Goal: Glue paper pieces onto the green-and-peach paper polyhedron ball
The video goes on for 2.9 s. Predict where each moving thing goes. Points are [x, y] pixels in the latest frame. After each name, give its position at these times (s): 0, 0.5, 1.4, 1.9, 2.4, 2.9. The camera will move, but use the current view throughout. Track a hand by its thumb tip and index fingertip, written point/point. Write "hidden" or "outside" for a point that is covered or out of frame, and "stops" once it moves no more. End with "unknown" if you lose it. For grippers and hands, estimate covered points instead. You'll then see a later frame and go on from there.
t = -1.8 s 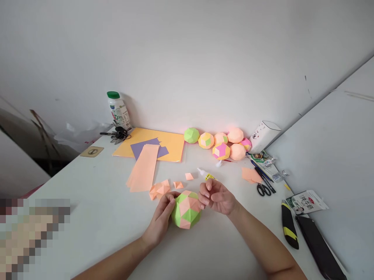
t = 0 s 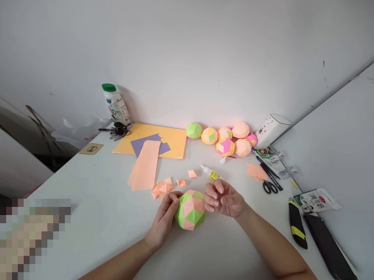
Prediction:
right hand: [222, 201]/[223, 194] [216, 200]/[219, 191] [214, 195]/[219, 189] [220, 196]/[220, 190] [219, 202]/[220, 192] [218, 200]/[220, 191]

